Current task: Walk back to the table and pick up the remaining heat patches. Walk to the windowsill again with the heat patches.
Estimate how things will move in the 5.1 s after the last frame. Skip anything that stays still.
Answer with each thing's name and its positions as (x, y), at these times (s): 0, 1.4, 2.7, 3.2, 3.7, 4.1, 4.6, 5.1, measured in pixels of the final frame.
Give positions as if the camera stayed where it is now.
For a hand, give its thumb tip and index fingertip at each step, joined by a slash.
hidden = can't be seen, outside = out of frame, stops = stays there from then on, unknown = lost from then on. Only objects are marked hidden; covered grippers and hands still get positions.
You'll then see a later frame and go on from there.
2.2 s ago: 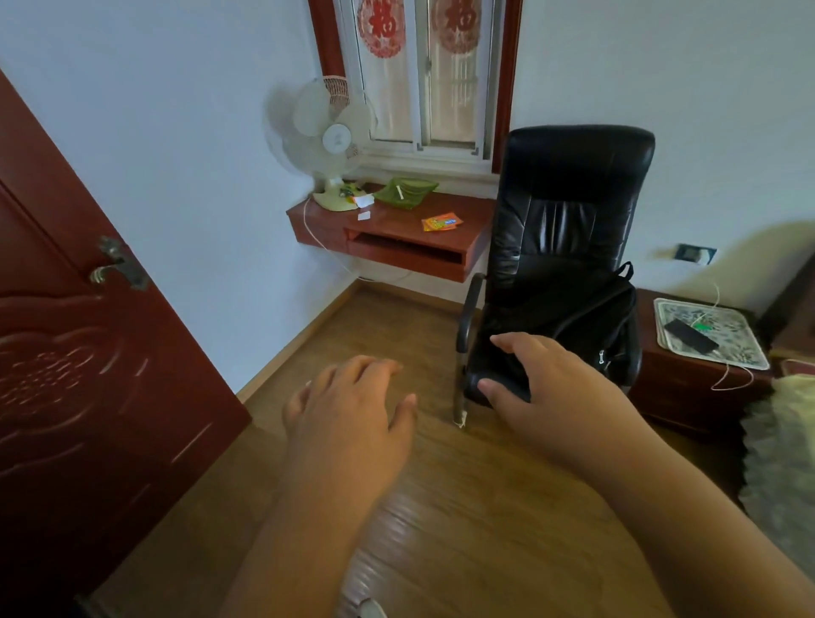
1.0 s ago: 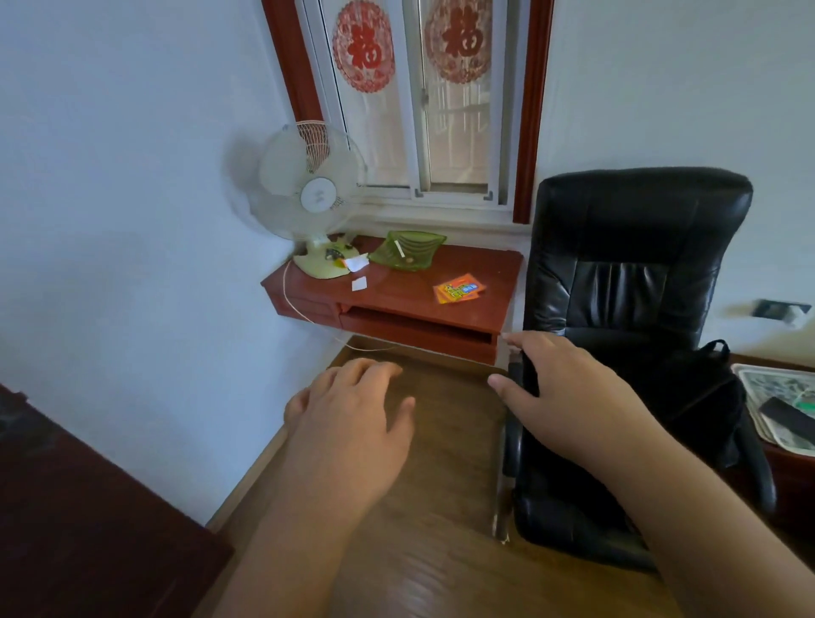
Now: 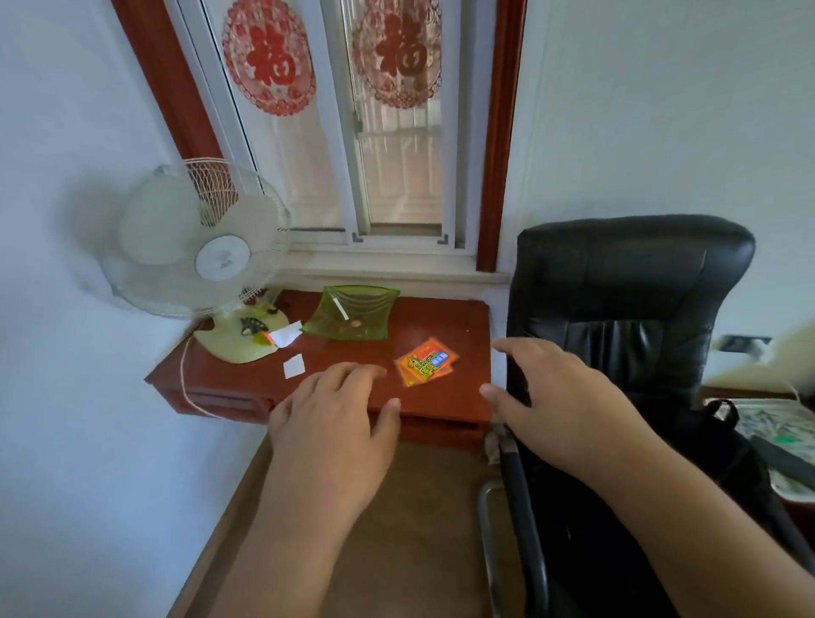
orange heat patch packet: (427, 361) (427, 361) (401, 361) (397, 366) (393, 376) (384, 335) (424, 275) (428, 268)
orange heat patch packet: hidden hidden (427, 351) (424, 355) (439, 367) (447, 332) (479, 276) (477, 291)
left hand: (395, 394)/(382, 363) (395, 312)/(388, 303) (386, 366)/(384, 361) (377, 372)/(381, 368) (379, 376)/(378, 370) (376, 338)/(378, 333) (415, 270)/(415, 268) (420, 259)/(426, 254)
right hand: (480, 380)/(493, 331) (430, 308)/(437, 298) (418, 364)/(440, 361) (419, 363)/(441, 366) (447, 377)/(447, 380) (447, 349)/(452, 339) (475, 288)/(483, 270) (476, 291)/(489, 282)

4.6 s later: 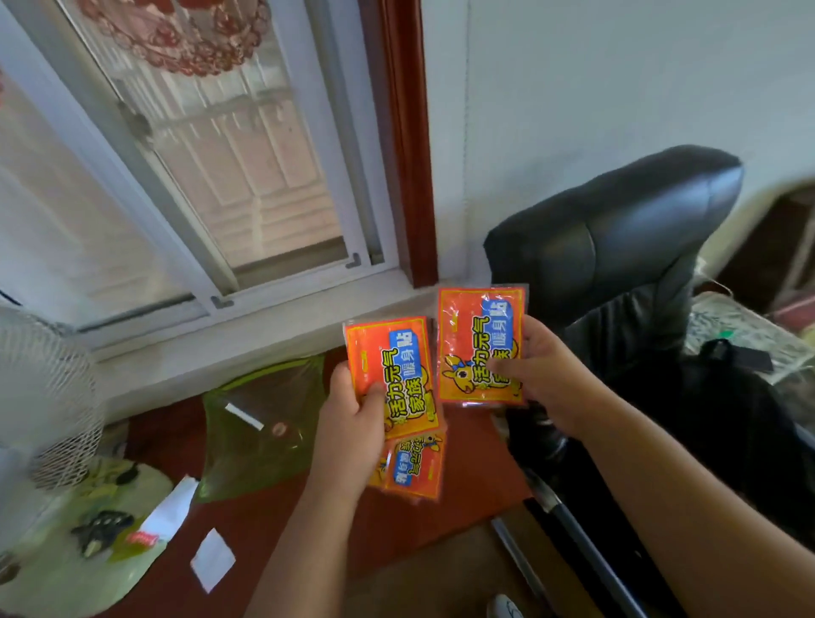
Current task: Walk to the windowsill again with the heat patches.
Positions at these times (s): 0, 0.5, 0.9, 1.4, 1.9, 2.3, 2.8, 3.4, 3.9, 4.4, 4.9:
orange heat patch packet: (395, 378) (405, 382) (633, 517) outside hidden hidden hidden hidden hidden hidden hidden
orange heat patch packet: (481, 345) (528, 405) outside hidden hidden hidden hidden hidden hidden hidden hidden
left hand: (376, 377)/(374, 371) (388, 370)/(395, 355) (593, 489)/(634, 482) unknown
right hand: (485, 368)/(483, 333) (527, 407)/(543, 381) outside unknown

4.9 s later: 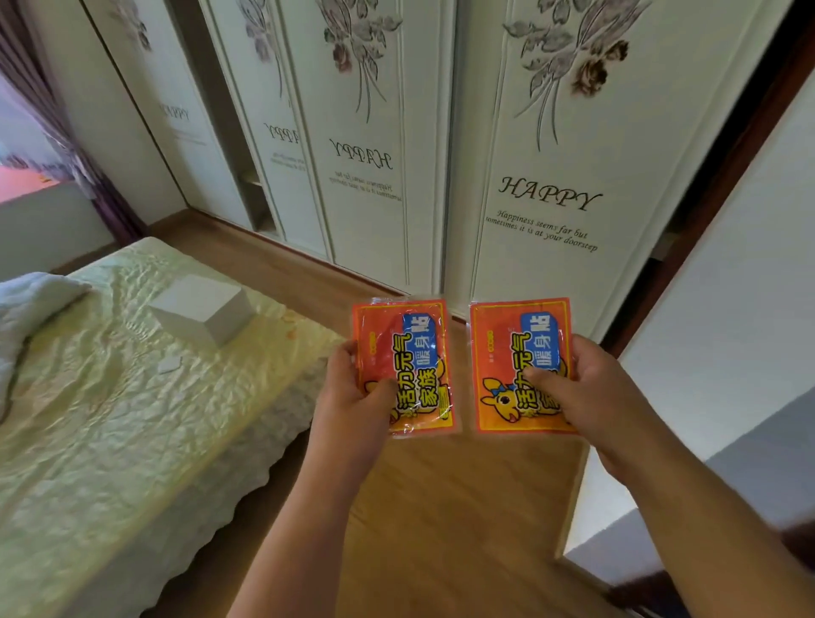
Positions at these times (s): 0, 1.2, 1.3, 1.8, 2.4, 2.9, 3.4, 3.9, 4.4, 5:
orange heat patch packet: (404, 366) (356, 203) (352, 199) (320, 160) (308, 136) (315, 117) (293, 116) (227, 113) (195, 115) (175, 87)
orange heat patch packet: (522, 366) (417, 194) (411, 193) (376, 158) (352, 136) (344, 119) (321, 117) (260, 112) (224, 119) (198, 92)
left hand: (391, 380)/(383, 343) (348, 213)/(344, 190) (345, 208)/(341, 187) (316, 166)/(311, 148) (304, 140)/(297, 127) (311, 120)/(304, 109) (290, 122)/(285, 109) (224, 121)/(217, 106) (193, 120)/(185, 108) (174, 93)/(165, 81)
right hand: (519, 361)/(526, 347) (416, 191)/(417, 185) (411, 190)/(411, 185) (375, 156)/(377, 150) (351, 135)/(352, 131) (343, 119)/(343, 114) (321, 117)/(319, 113) (259, 112)/(258, 108) (223, 117)/(220, 115) (198, 91)/(196, 89)

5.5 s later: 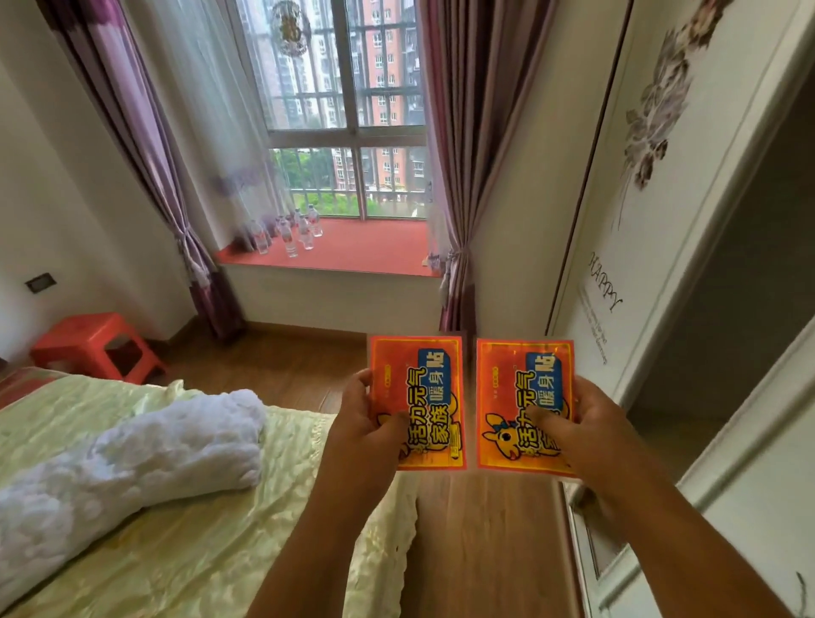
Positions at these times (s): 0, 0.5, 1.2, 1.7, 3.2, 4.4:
orange heat patch packet: (418, 401) (405, 297) (441, 231) (437, 216) (369, 175) (389, 186)
orange heat patch packet: (526, 406) (480, 315) (485, 236) (474, 224) (392, 184) (406, 188)
left hand: (396, 416)/(397, 375) (390, 306)/(391, 278) (432, 237)/(432, 218) (433, 219)/(430, 206) (367, 176)/(362, 169) (386, 188)/(386, 183)
right hand: (525, 404)/(531, 385) (476, 311)/(480, 301) (485, 232)/(488, 225) (472, 222)/(474, 216) (392, 182)/(391, 178) (406, 186)/(404, 185)

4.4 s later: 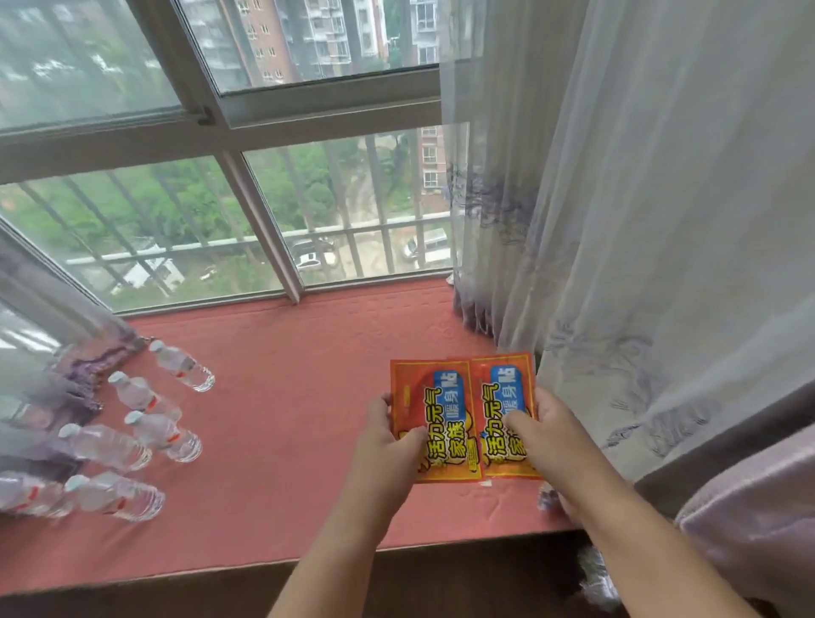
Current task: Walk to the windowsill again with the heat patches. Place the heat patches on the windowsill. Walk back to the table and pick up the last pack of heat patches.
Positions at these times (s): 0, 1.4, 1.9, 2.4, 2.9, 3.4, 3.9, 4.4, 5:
orange heat patch packet: (433, 419) (509, 415) hidden hidden hidden hidden hidden hidden hidden
orange heat patch packet: (506, 415) (509, 454) (513, 443) (521, 446) (530, 443) stops
left hand: (420, 430)/(413, 398) (494, 456)/(491, 450) (512, 464)/(484, 431) (509, 479)/(500, 438) (520, 474)/(513, 437) (509, 459)/(509, 438) (481, 389)/(483, 376) (650, 540)/(677, 512) unknown
right hand: (506, 415)/(491, 399) (519, 452)/(531, 434) (516, 460)/(535, 435) (540, 478)/(541, 437) (551, 479)/(551, 438) (535, 459)/(542, 435) (516, 416)/(538, 394) outside unknown

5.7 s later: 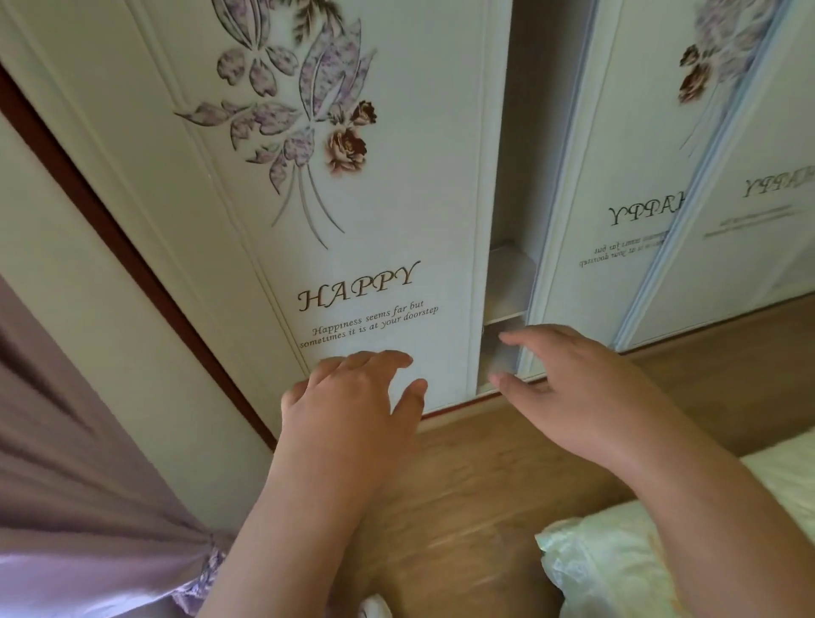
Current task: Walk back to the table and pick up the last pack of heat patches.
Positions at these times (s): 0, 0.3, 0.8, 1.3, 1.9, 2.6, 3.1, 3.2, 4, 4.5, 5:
left hand: (421, 372)/(409, 342) (439, 291)/(435, 274) (461, 212)/(462, 203) (542, 175)/(541, 166) (654, 133)/(659, 126) (741, 120)/(759, 112) outside outside outside outside outside
right hand: (494, 364)/(496, 322) (502, 296)/(514, 267) (502, 231)/(530, 217) (580, 185)/(604, 176) (684, 140)/(716, 135) (765, 134)/outside outside outside outside outside outside

